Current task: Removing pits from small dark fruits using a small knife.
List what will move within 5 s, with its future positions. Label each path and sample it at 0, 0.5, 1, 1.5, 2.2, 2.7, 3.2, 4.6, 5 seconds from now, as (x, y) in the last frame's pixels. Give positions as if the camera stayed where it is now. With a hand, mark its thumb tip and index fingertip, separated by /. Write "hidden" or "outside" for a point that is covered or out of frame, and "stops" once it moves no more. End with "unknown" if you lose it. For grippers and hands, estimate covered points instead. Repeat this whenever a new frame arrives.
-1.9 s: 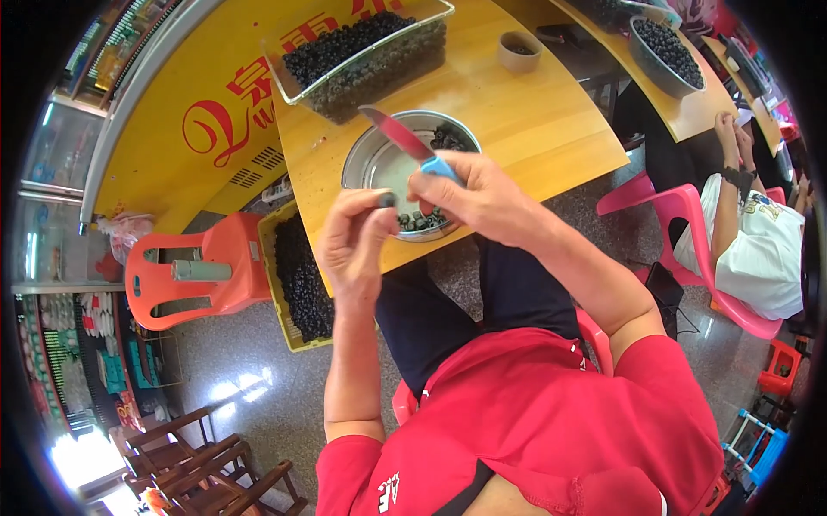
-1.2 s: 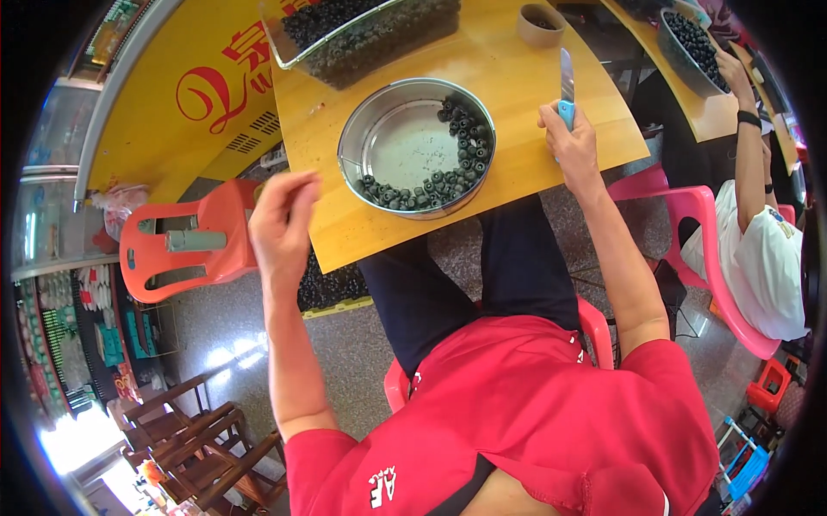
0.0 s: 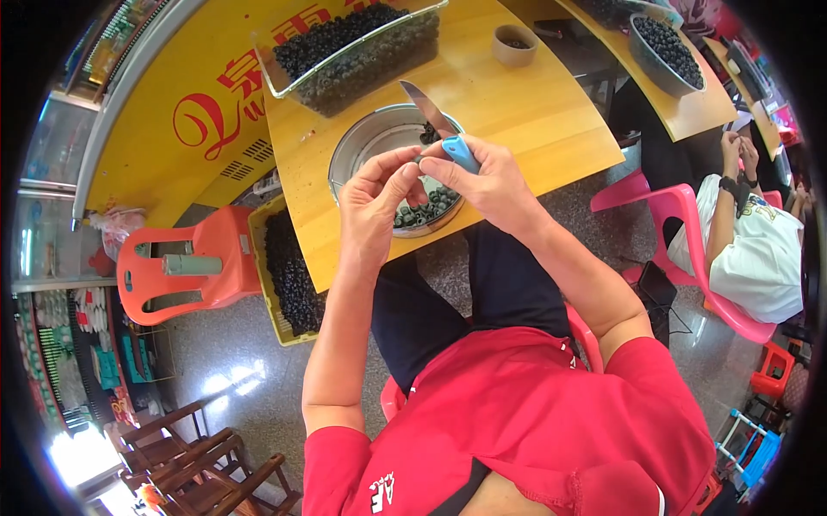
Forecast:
small knife with blue handle: (445, 129) (423, 130) (427, 125) (408, 174) (434, 153) (403, 146) (402, 195) (441, 128) (527, 112)
small dark round fruit: (419, 161) (406, 170) (407, 173) (401, 169) (394, 186) (391, 189) (390, 190) (326, 204) (271, 264)
left hand: (413, 168)/(419, 155) (405, 180)/(409, 167) (407, 186)/(408, 171) (401, 181)/(397, 165) (393, 200)/(389, 184) (392, 203)/(384, 188) (389, 204)/(383, 186) (330, 215)/(322, 201) (274, 266)/(269, 260)
right hand: (430, 165)/(428, 163) (418, 161)/(418, 169) (416, 163)/(416, 173) (432, 180)/(431, 165) (432, 161)/(440, 153) (399, 178)/(408, 197) (431, 201)/(428, 187) (433, 158)/(430, 173) (513, 122)/(510, 132)

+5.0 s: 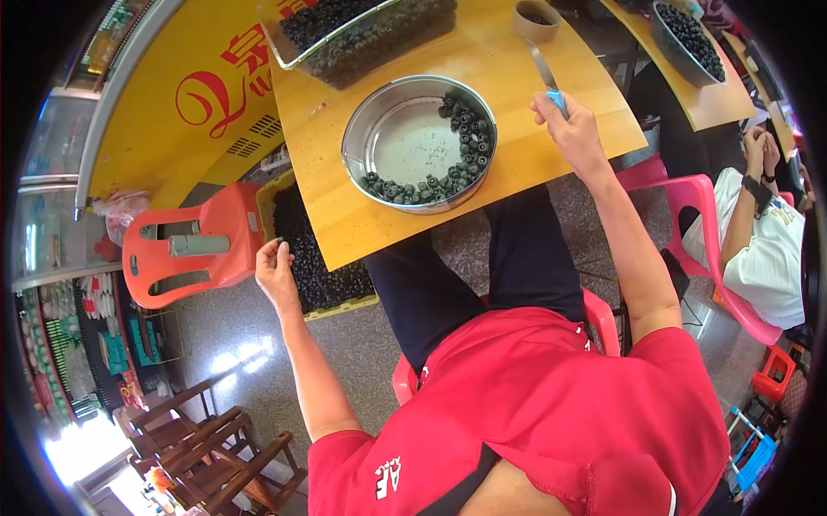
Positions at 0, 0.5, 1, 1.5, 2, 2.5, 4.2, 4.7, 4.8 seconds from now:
small knife with blue handle: (552, 89) (568, 95) (564, 98) (498, 104) (458, 108) (459, 110) (419, 137) (565, 91) (567, 99)
small dark round fruit: hidden hidden (440, 121) (433, 152) (420, 151) (425, 156) (403, 187) hidden hidden
left hand: (284, 243)/(279, 237) (365, 154)/(368, 139) (437, 121)/(428, 111) (434, 163)/(423, 143) (426, 164)/(415, 149) (426, 170)/(419, 156) (397, 197)/(391, 180) (308, 257)/(302, 257) (285, 240)/(274, 236)
right hand: (537, 99)/(534, 109) (552, 102)/(545, 110) (552, 106)/(544, 112) (480, 129)/(475, 132) (432, 142)/(432, 147) (438, 142)/(437, 151) (415, 168)/(419, 185) (548, 103)/(543, 115) (554, 106)/(551, 116)

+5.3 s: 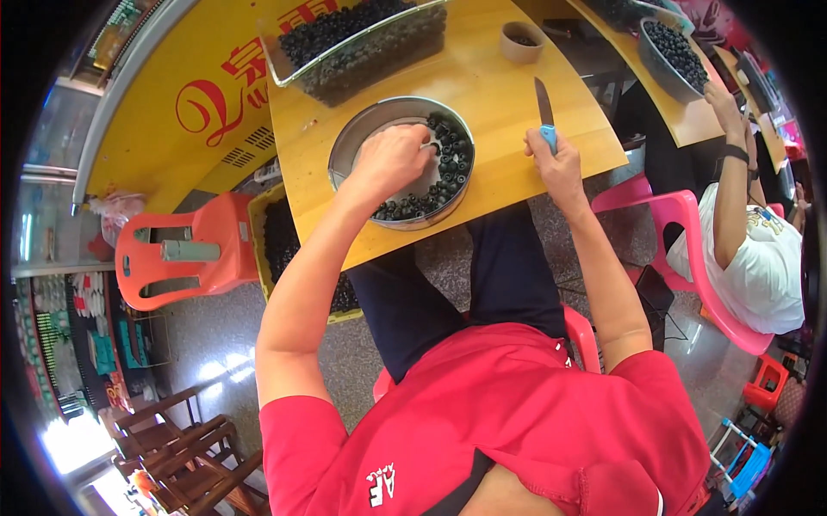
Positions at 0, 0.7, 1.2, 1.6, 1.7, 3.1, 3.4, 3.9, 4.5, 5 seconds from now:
small knife with blue handle: (547, 124) (546, 123) (475, 117) (449, 120) (449, 120) (429, 136) (423, 126) (425, 135) (425, 129) (418, 174)
small dark round fruit: hidden (456, 147) (435, 152) (417, 154) (420, 156) (378, 162) (392, 170) (405, 172) (406, 169) (396, 168)
left hand: (428, 151)/(422, 141) (453, 157)/(445, 147) (431, 164)/(422, 151) (421, 170)/(412, 156) (424, 170)/(417, 158) (373, 178)/(382, 161) (391, 181)/(392, 161) (400, 185)/(400, 165) (405, 184)/(400, 169) (393, 176)/(394, 164)
right hand: (531, 133)/(529, 143) (531, 130)/(530, 144) (458, 146)/(460, 149) (429, 149)/(428, 160) (429, 144)/(429, 157) (428, 162)/(434, 157) (405, 164)/(407, 170) (417, 162)/(424, 174) (415, 162)/(424, 172) (437, 183)/(443, 169)

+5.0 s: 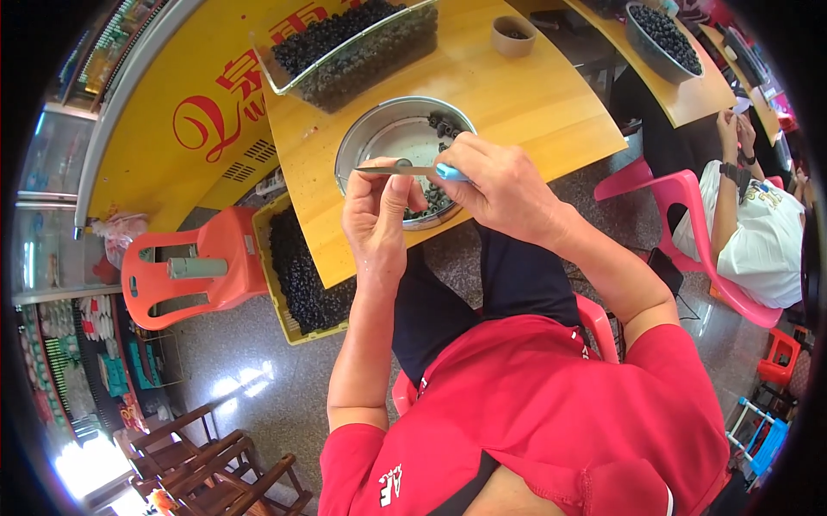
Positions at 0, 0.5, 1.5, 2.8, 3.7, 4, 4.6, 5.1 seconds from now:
small knife with blue handle: (424, 172) (439, 160) (526, 92) (543, 110) (542, 110) (541, 110) (540, 108) (466, 103)
left hand: (400, 175)/(400, 163) (395, 185)/(391, 171) (270, 272)/(263, 272) (438, 459)/(508, 496) (424, 142)/(426, 141) (418, 151)/(411, 151) (430, 167)/(423, 157) (435, 170)/(430, 138)
right hand: (443, 179)/(448, 165) (448, 166)/(453, 155) (509, 102)/(508, 113) (529, 120)/(523, 126) (528, 119)/(523, 127) (527, 119)/(522, 127) (526, 117)/(522, 125) (448, 133)/(445, 137)

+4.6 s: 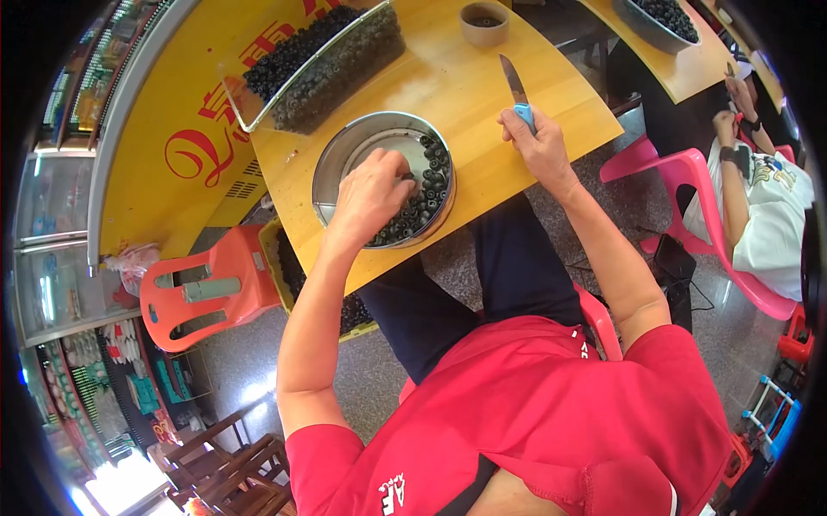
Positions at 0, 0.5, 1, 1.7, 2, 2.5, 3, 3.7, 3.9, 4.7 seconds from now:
small knife with blue handle: (521, 102) (424, 119) (407, 136) (394, 159) (391, 185) (379, 195) (375, 193) (378, 152) (382, 152) (378, 196)
small dark round fruit: (408, 178) (395, 177) (379, 187) (375, 185) (378, 183) (361, 195) stops
left hand: (409, 181)/(401, 171) (402, 193)/(393, 161) (393, 196)/(370, 167) (375, 196)/(369, 185) (376, 195)/(370, 180) (360, 205)/(355, 192) (363, 205)/(358, 190) (372, 210)/(368, 194) stops
right hand: (506, 114)/(503, 122) (407, 156)/(408, 158) (387, 173)/(394, 182) (397, 186)/(400, 178) (414, 192)/(412, 176) (407, 192)/(401, 178) (404, 194)/(396, 177) (368, 195)/(376, 200) (375, 192)/(382, 195) (409, 194)/(399, 180)

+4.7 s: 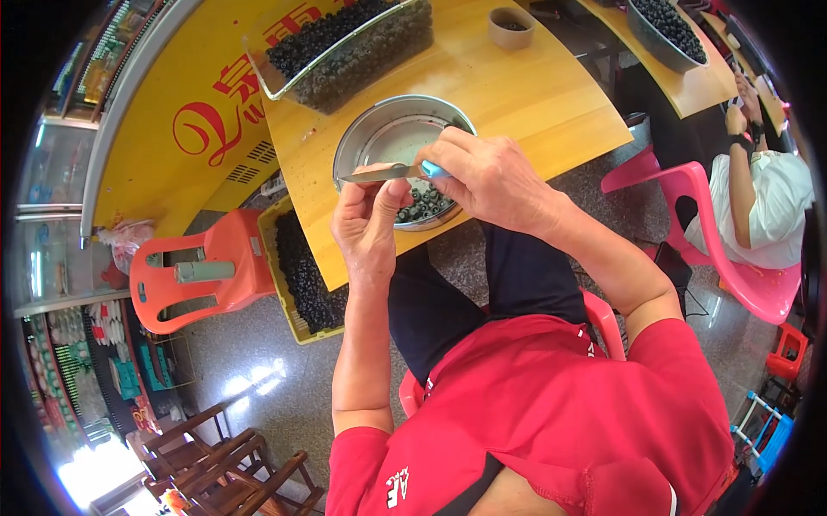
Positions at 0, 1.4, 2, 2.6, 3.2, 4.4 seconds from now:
small knife with blue handle: (408, 172) (440, 131) (439, 114) (438, 101) (440, 104) (413, 134)
small dark round fruit: hidden hidden (410, 143) (414, 152) (418, 154) (404, 172)
left hand: (398, 184)/(394, 170) (396, 195)/(376, 191) (401, 150)/(410, 141) (413, 161)/(413, 148) (417, 164)/(412, 153) (404, 182)/(399, 172)
right hand: (440, 173)/(432, 158) (450, 150)/(454, 149) (427, 135)/(421, 162) (420, 136)/(423, 145) (423, 140)/(423, 147) (412, 164)/(422, 184)

